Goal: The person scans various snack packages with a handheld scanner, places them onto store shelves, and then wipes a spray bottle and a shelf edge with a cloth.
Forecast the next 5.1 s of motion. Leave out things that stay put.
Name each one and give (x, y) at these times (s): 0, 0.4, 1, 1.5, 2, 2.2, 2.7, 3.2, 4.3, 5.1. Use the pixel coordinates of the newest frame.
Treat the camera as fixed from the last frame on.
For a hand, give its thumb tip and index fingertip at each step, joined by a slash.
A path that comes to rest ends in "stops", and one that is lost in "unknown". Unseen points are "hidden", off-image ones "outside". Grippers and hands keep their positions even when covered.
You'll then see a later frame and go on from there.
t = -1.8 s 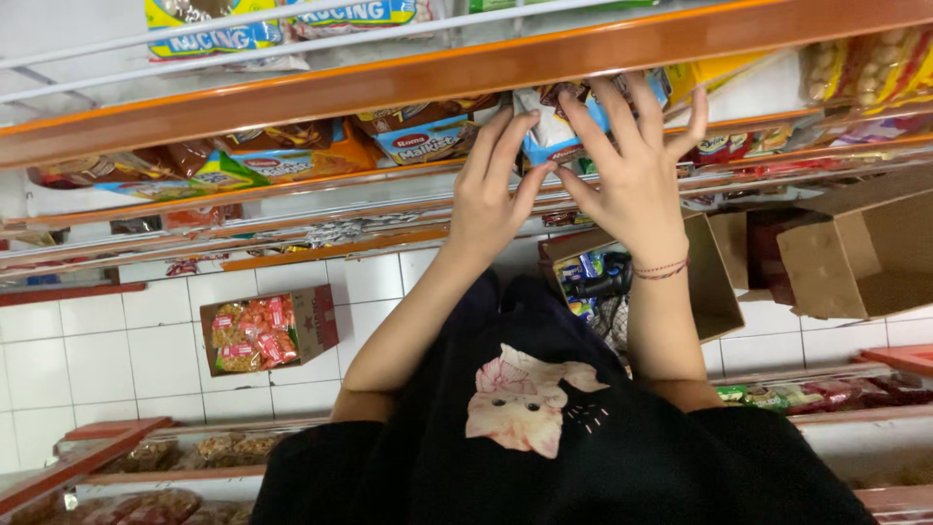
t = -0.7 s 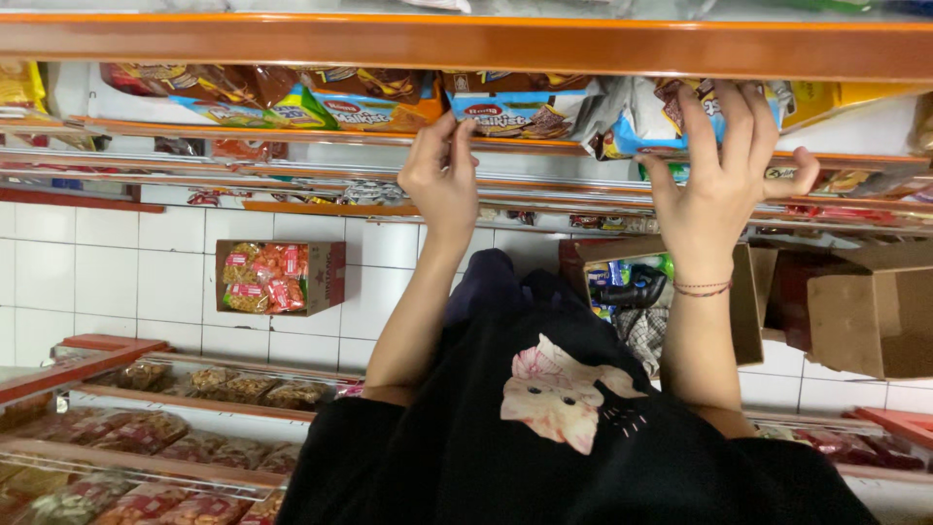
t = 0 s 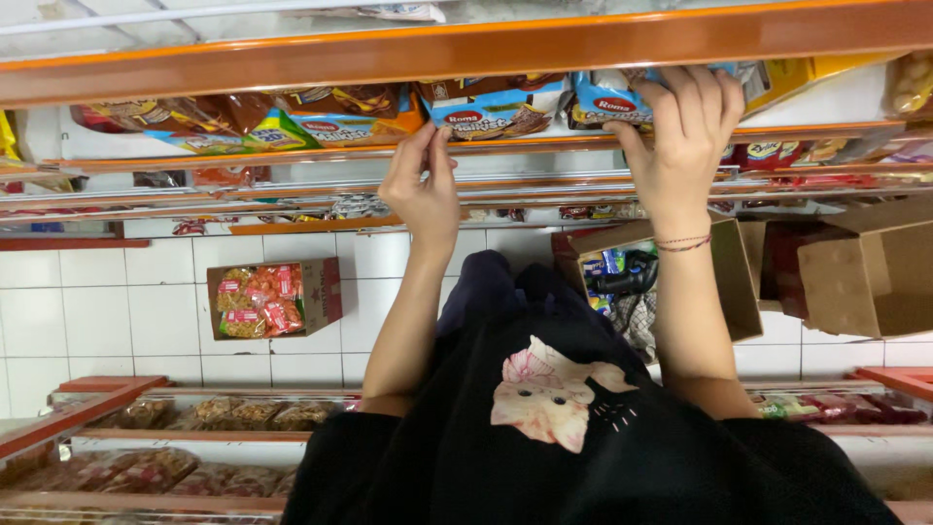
light blue Roma Malkist cracker pack: (649, 96) (648, 94) (651, 101) (618, 111) stops
white checkered cloth: (639, 321) (639, 321) (639, 321) (639, 321) (639, 321) (639, 321) (630, 330) (665, 289) (737, 309) (737, 309)
Kraft All-In-1 cheddar carton: hidden hidden hidden hidden hidden hidden (564, 286) (564, 286) (694, 335) (881, 236)
left hand: (441, 131)/(434, 122) (434, 131)/(427, 120) (443, 137)/(425, 134) (598, 214)/(598, 216) (675, 299)/(679, 296) (669, 309)/(669, 305) (599, 339)/(616, 342) (629, 276)/(645, 275) (704, 326)/(716, 295) (779, 266)/(833, 224)
right hand: (612, 130)/(640, 91) (607, 140)/(628, 91) (607, 127)/(614, 104) (668, 199)/(683, 189) (755, 344)/(769, 339) (729, 361)/(738, 357) (681, 350)/(687, 346) (659, 357)/(664, 353) (696, 352)/(708, 340) (802, 302)/(923, 249)

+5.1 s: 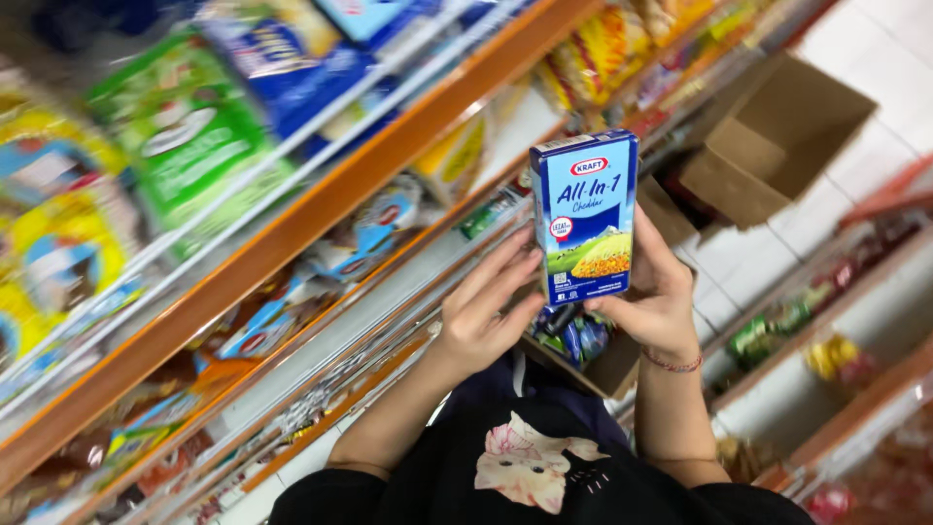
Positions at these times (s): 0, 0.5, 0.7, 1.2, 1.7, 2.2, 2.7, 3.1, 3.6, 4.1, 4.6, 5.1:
Kraft All-In-1 cheddar carton: (586, 217) (450, 5) outside outside outside outside outside outside hidden hidden hidden hidden
black handheld barcode scanner: (564, 291) (564, 291) (564, 291) (564, 291) (564, 291) (564, 291) (564, 291) (564, 291) (564, 291) (559, 299) (561, 285) (575, 272)
dark blue Kraft cheddar pouch: hidden hidden hidden hidden hidden hidden hidden hidden hidden (530, 315) (548, 314) (566, 313)
left hand: (541, 293)/(533, 251) (445, 171)/(388, 112) (419, 108)/(360, 54) (388, 72)/(339, 45) (371, 76)/(325, 39) (381, 84)/(340, 48) (401, 97)/(370, 72) (532, 210)/(528, 193) (574, 302)/(571, 295) (561, 335)/(540, 299) (558, 312)/(559, 309) (566, 291)/(573, 284)
right hand: (583, 303)/(625, 200) (495, 141)/(537, 45) (461, 86)/outside (429, 22)/outside (432, 10)/outside (438, 5)/outside outside (596, 140)/(619, 114) (658, 269)/(661, 262) (619, 308)/(618, 303) (550, 318)/(552, 306) (544, 313)/(549, 305)

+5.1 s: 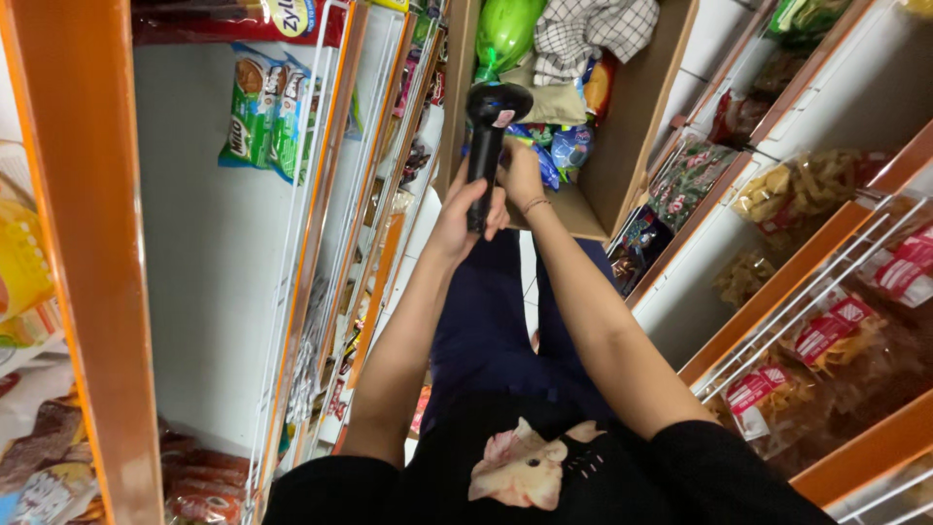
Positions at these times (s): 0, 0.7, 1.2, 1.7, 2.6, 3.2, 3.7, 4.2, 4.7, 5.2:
black handheld barcode scanner: (490, 139) (485, 150) (504, 147) (541, 242) (530, 112) hidden hidden hidden hidden hidden
dark blue Kraft cheddar pouch: (528, 146) (625, 141) (626, 162) (632, 112) (683, 120) (548, 159) (278, 210) outside outside outside
left hand: (481, 179)/(495, 152) (514, 220)/(504, 170) (542, 261)/(517, 175) (544, 305)/(510, 265) (527, 140)/(531, 111) (526, 242)/(505, 164) outside outside unknown
right hand: (493, 161)/(497, 147) (697, 93)/(682, 95) (629, 212)/(605, 120) (642, 168)/(630, 83) (670, 158)/(693, 111) (578, 239)/(569, 226) (301, 448)/(240, 324) unknown

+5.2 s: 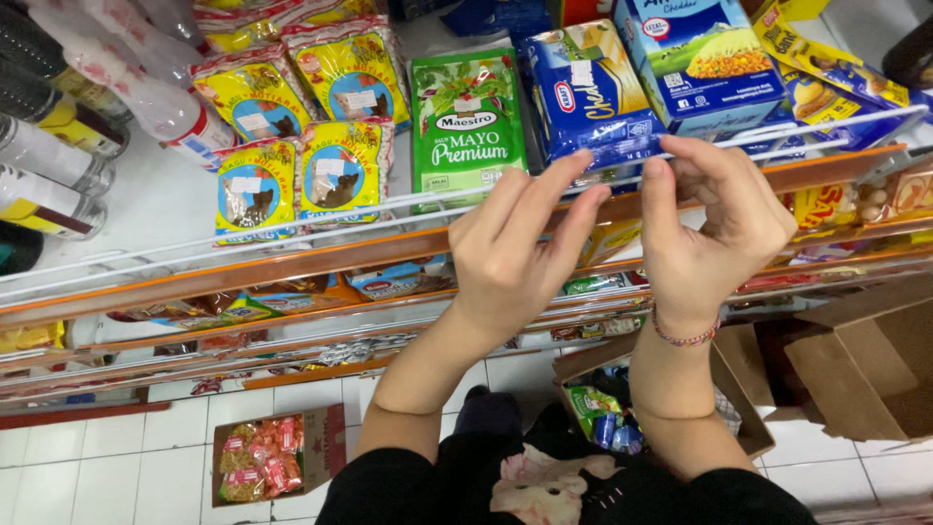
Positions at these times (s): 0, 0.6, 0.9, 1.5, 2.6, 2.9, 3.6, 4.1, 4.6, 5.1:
dark blue Kraft cheddar pouch: (592, 96) (697, 83) stops
green Maestro mayo pouch: (589, 404) hidden hidden hidden (726, 350) (764, 314) (575, 150) (546, 117) (547, 113) (578, 107)
left hand: (598, 193)/(581, 157) (660, 363)/(658, 356) (618, 411)/(617, 405) (591, 426)/(590, 425) (732, 372)/(737, 285) (688, 360)/(693, 300) (541, 259)/(522, 214) (515, 200)/(505, 164) (521, 197)/(498, 171) (551, 262)/(536, 215)
right hand: (659, 157)/(674, 148) (709, 341)/(708, 335) (674, 414)/(671, 407) (627, 441)/(624, 434) (727, 386)/(722, 373) (715, 377)/(730, 339) (619, 236)/(655, 190) (594, 171)/(626, 164) (591, 177)/(607, 162) (628, 208)/(643, 191)

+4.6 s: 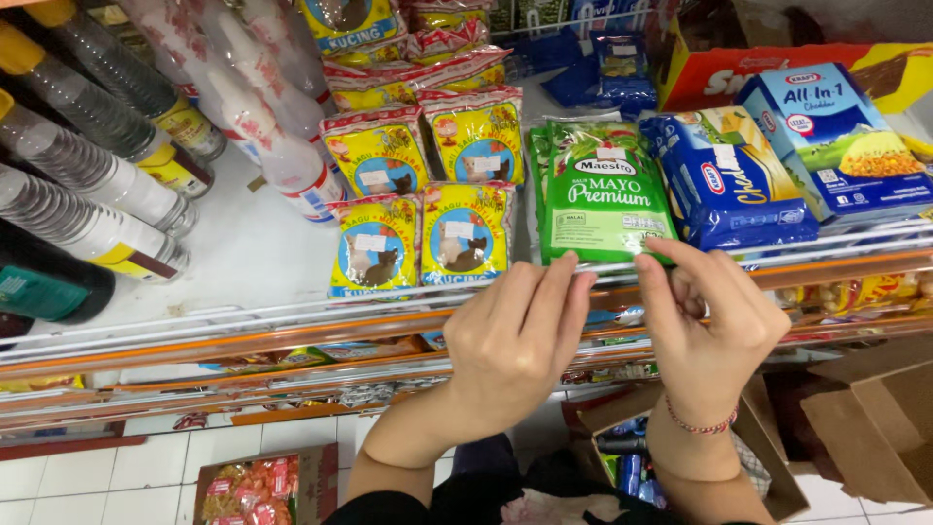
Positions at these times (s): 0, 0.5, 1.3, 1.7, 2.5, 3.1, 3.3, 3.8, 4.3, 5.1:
green Maestro mayo pouch: (602, 193) (633, 190) hidden hidden hidden hidden hidden hidden hidden hidden
beige folded cloth: (706, 453) (706, 453) (706, 453) (706, 453) (704, 446) (701, 424) (697, 433) (681, 428) (706, 417) (544, 442)
light blue and green snack packet: hidden hidden hidden hidden hidden (696, 451) (674, 451) (663, 452) (626, 471) (549, 484)
open cardboard box of supplies: (685, 459) (685, 459) (685, 459) (685, 459) (685, 459) (685, 459) (685, 459) (685, 459) (685, 459) (713, 435)
left hand: (585, 277)/(567, 252) (610, 340)/(601, 296) (681, 456)/(691, 441) (650, 483)/(652, 469) (654, 441)/(652, 437) (643, 431)/(640, 425) (633, 445)/(624, 422) (626, 448)/(613, 419) (641, 433)/(633, 404) (620, 479)/(601, 483)
right hand: (643, 255)/(661, 244) (680, 288)/(695, 273) (780, 445)/(784, 437) (742, 499)/(743, 492) (726, 502)/(725, 496) (710, 483)/(713, 477) (674, 460)/(691, 457) (667, 459)/(678, 464) (632, 490)/(644, 487) (740, 443)/(774, 422)

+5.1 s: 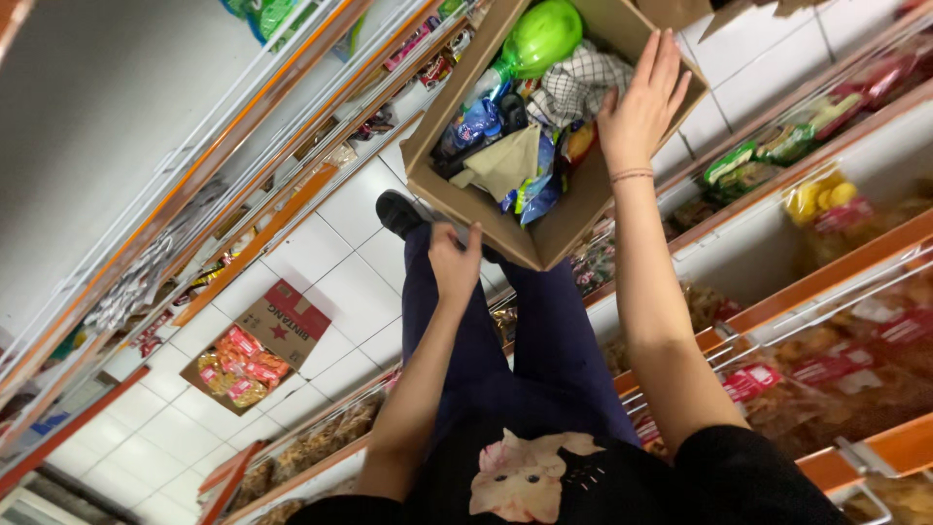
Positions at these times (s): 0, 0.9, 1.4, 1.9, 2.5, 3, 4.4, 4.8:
open cardboard box of supplies: (551, 124) (493, 178) (469, 191) (408, 236) (376, 338) (379, 326) (376, 346) (324, 335)
left hand: (475, 224)/(460, 236) (394, 214)/(390, 226) (369, 243)/(371, 247) (349, 329)/(357, 333) (376, 445)/(393, 439) (402, 419)/(420, 412) (395, 423)/(393, 423) (337, 488)/(324, 484)
right hand: (617, 92)/(658, 32) (586, 145)/(602, 155) (562, 147)/(582, 156) (457, 175)/(483, 172) (335, 295)/(348, 278) (303, 303)/(306, 287) (337, 344)/(334, 340) (302, 397)/(294, 393)

